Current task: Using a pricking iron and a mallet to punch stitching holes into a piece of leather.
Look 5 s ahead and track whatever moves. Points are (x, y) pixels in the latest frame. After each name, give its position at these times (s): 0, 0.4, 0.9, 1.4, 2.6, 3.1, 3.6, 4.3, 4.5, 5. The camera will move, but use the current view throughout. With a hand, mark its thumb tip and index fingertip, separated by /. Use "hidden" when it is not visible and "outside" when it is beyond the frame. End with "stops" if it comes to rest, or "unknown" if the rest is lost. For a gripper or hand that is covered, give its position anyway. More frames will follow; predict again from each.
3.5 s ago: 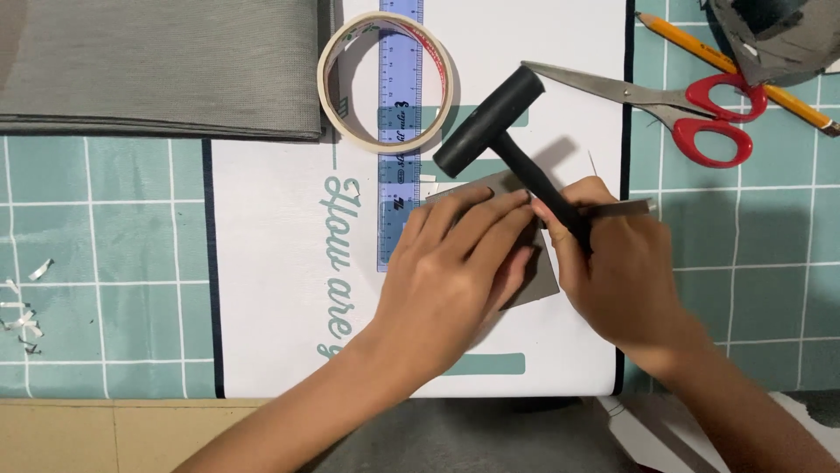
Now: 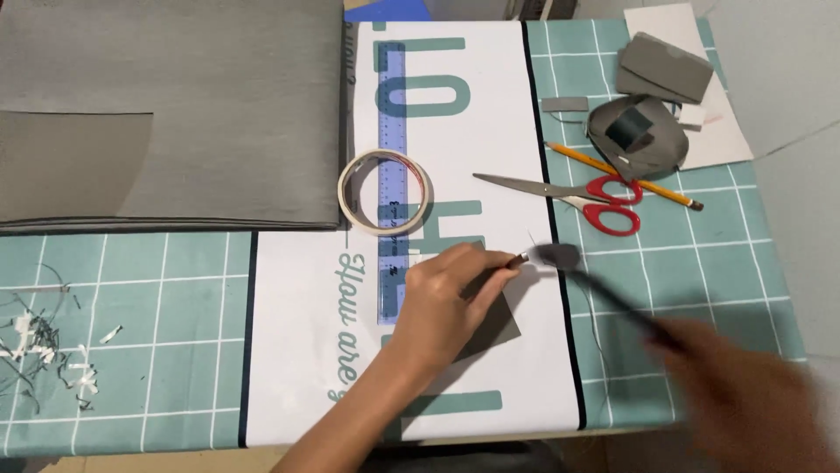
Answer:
black mallet: (597, 289) (590, 282) (631, 295) (700, 317) (600, 213) (574, 233) (564, 242) (545, 255) (541, 259) (521, 273)
metal pricking iron: (512, 263) (511, 266) (515, 270) (509, 269) (570, 249) (555, 264) (553, 266) (552, 270) (552, 271) (548, 280)
small gray leather square: (475, 313) (476, 314) (479, 318) (471, 317) (464, 295) stops
left hand: (517, 273)/(511, 258) (516, 275)/(510, 262) (515, 280)/(510, 266) (510, 276)/(505, 264) (484, 305)/(482, 281) (482, 301)/(482, 278) stops
right hand: (681, 362)/(677, 354) (672, 360)/(672, 345) (701, 371)/(687, 352) (712, 301)/(683, 318) (555, 240)/(548, 258) (537, 259)/(533, 263) (533, 262)/(533, 265) (527, 268)/(521, 291) (526, 270)/(524, 289) (521, 280)/(522, 279)

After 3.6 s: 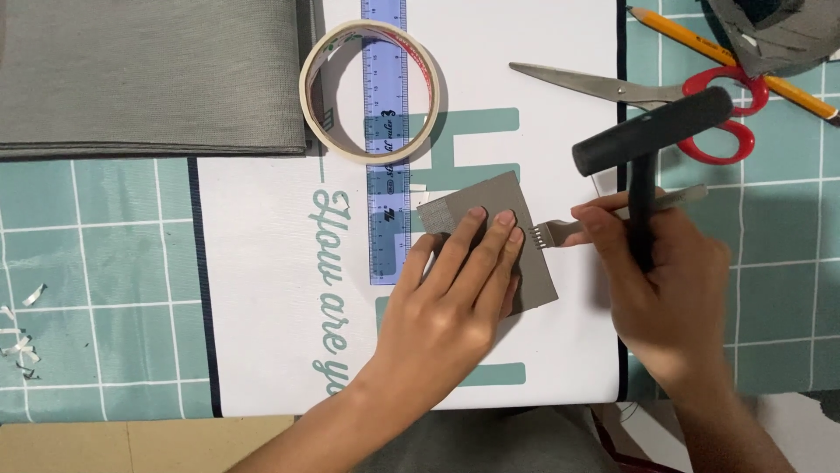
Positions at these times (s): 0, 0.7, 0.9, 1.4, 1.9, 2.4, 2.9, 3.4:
black mallet: (643, 181) (612, 201) (605, 207) (571, 225) (561, 279) (648, 300) (619, 274) (590, 295)
metal pricking iron: (619, 215) (618, 223) (620, 226) (610, 238) (582, 251) (554, 230) (544, 240) (552, 239)
left hand: (513, 263)/(516, 234) (513, 262)/(517, 234) (514, 262)/(516, 235) (510, 261)/(515, 234) (601, 332)/(558, 320) (581, 237)/(566, 225) (562, 248)/(560, 227) (565, 248)/(564, 234)
right hand: (591, 210)/(586, 210) (582, 220)/(566, 247) (580, 223)/(571, 246) (570, 234)/(571, 232) (580, 264)/(550, 247) (637, 322)/(637, 273) (670, 328)/(635, 308) (636, 349)/(608, 328)

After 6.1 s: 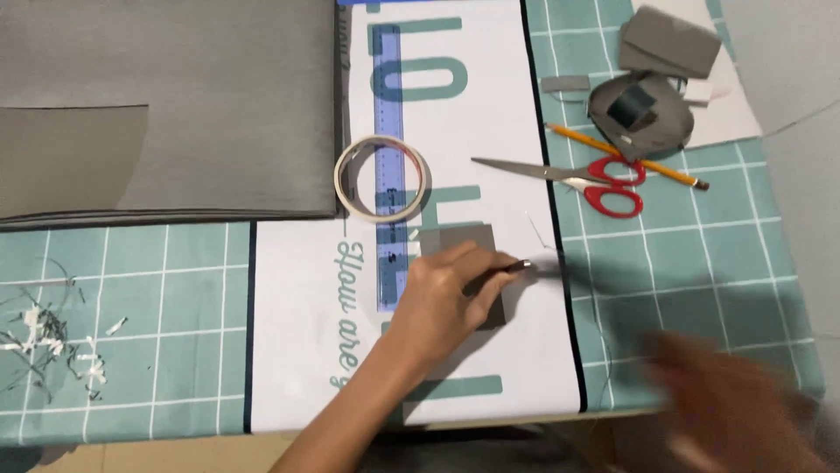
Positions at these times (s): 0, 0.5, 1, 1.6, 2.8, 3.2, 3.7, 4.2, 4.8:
metal pricking iron: (512, 268) (508, 268) (499, 276) (505, 271) (549, 312) (521, 371) (553, 292) (536, 262) (553, 268)
small gray leather square: (463, 276) (461, 279) (451, 286) (458, 281) (442, 295) (427, 332) (460, 273) (457, 273) (456, 278)
left hand: (516, 277)/(517, 264) (508, 278)/(506, 266) (500, 277)/(503, 267) (502, 280)/(502, 266) (459, 292)/(443, 317) (459, 327)/(453, 339) (480, 294)/(439, 225) (477, 295)/(475, 278) (478, 300)/(472, 278)
right hand: (703, 374)/(727, 395) (700, 415)/(700, 362) (650, 367)/(644, 361) (604, 277)/(636, 237) (557, 312)/(542, 299) (491, 346)/(492, 344) (518, 287)/(519, 285) (522, 255)/(510, 267) (539, 261)/(524, 275)

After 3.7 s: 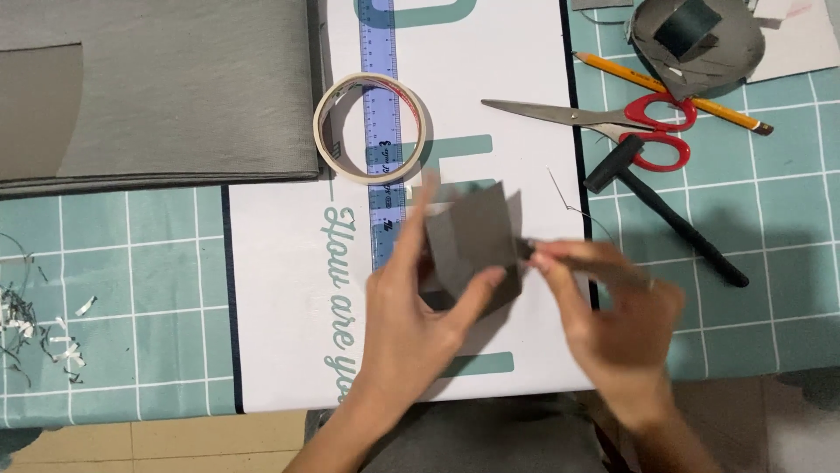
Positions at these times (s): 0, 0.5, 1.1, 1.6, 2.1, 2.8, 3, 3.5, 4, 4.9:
metal pricking iron: (584, 264) (565, 227) (586, 234) (576, 228) (573, 229) (577, 235) (578, 234) (579, 234) (579, 234) (570, 235)
left hand: (497, 271)/(446, 185) (491, 266)/(489, 245) stops
right hand: (541, 257)/(542, 255) (548, 220)/(531, 233) (569, 227)/(549, 241) (557, 221)/(541, 248) (551, 222)/(538, 261) (555, 228)/(536, 269) (556, 226)/(535, 267) (560, 228)/(539, 262) (559, 229)/(537, 264) (545, 232)/(533, 247)

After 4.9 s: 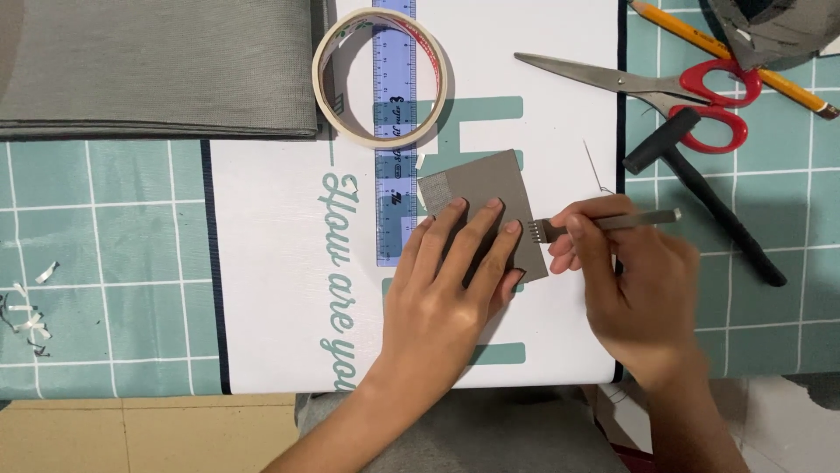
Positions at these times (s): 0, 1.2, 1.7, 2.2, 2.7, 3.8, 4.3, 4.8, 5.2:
black mallet: (697, 184) (697, 184) (771, 173) (656, 294) (662, 224) outside (795, 247) (654, 229) (610, 230)
metal pricking iron: (605, 223) (525, 217) (569, 241) (563, 238) (557, 233) (565, 230) (551, 231) (557, 227) (559, 232)
small gray leather square: (483, 223) (498, 209) (501, 214) (501, 218) (498, 232) (500, 230) (491, 232) (486, 224) (488, 218)
left hand: (515, 260)/(512, 227) (538, 230)/(537, 217) (567, 246)/(581, 232) (566, 250)/(569, 229) (569, 258)/(571, 229) (569, 254)/(564, 229) (562, 249)/(558, 224) (565, 246)/(564, 226) (524, 246)/(531, 224)
right hand: (578, 219)/(559, 233) (649, 229)/(682, 168) (771, 224)/(791, 218) (742, 358)/(727, 316) (728, 320)/(714, 296) (781, 309)/(805, 344) (720, 322)/(704, 269) (727, 318)/(720, 295) (567, 253)/(596, 249)

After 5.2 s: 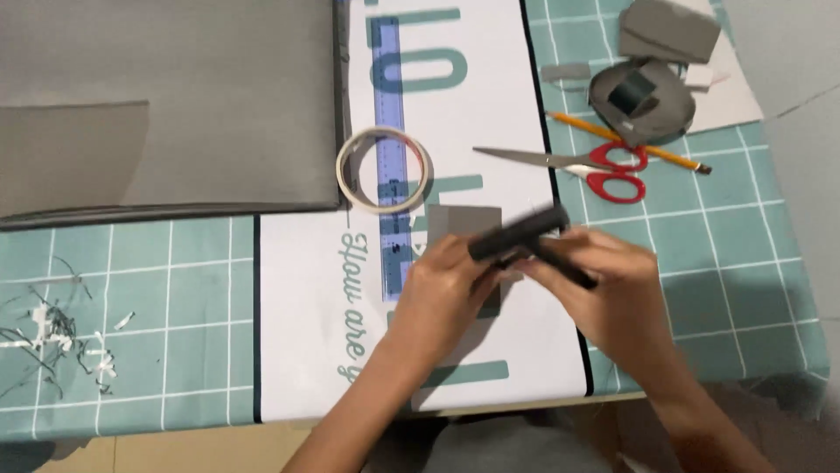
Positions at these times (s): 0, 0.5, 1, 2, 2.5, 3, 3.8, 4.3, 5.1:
black mallet: (545, 252) (500, 238) (536, 228) (536, 235) (539, 231) (537, 231) (541, 230) (529, 234) (480, 266)
metal pricking iron: (514, 260) (541, 249) (563, 262) (565, 267) (567, 267) (565, 266) (567, 267) (564, 266) (532, 278)
left hand: (494, 276)/(496, 257) (483, 294)/(491, 271) (491, 295)/(493, 271) (490, 291)/(489, 271) (490, 290)/(488, 271) (490, 290)/(489, 270) (490, 290)/(488, 270) (491, 290)/(489, 270) (516, 287)/(502, 269)
right hand: (520, 272)/(538, 267) (513, 266)/(527, 253) (533, 268)/(539, 272) (534, 271)/(535, 282) (535, 270)/(540, 272) (535, 271)/(540, 271) (536, 272)/(541, 271) (532, 272)/(537, 270) (550, 305)/(525, 283)

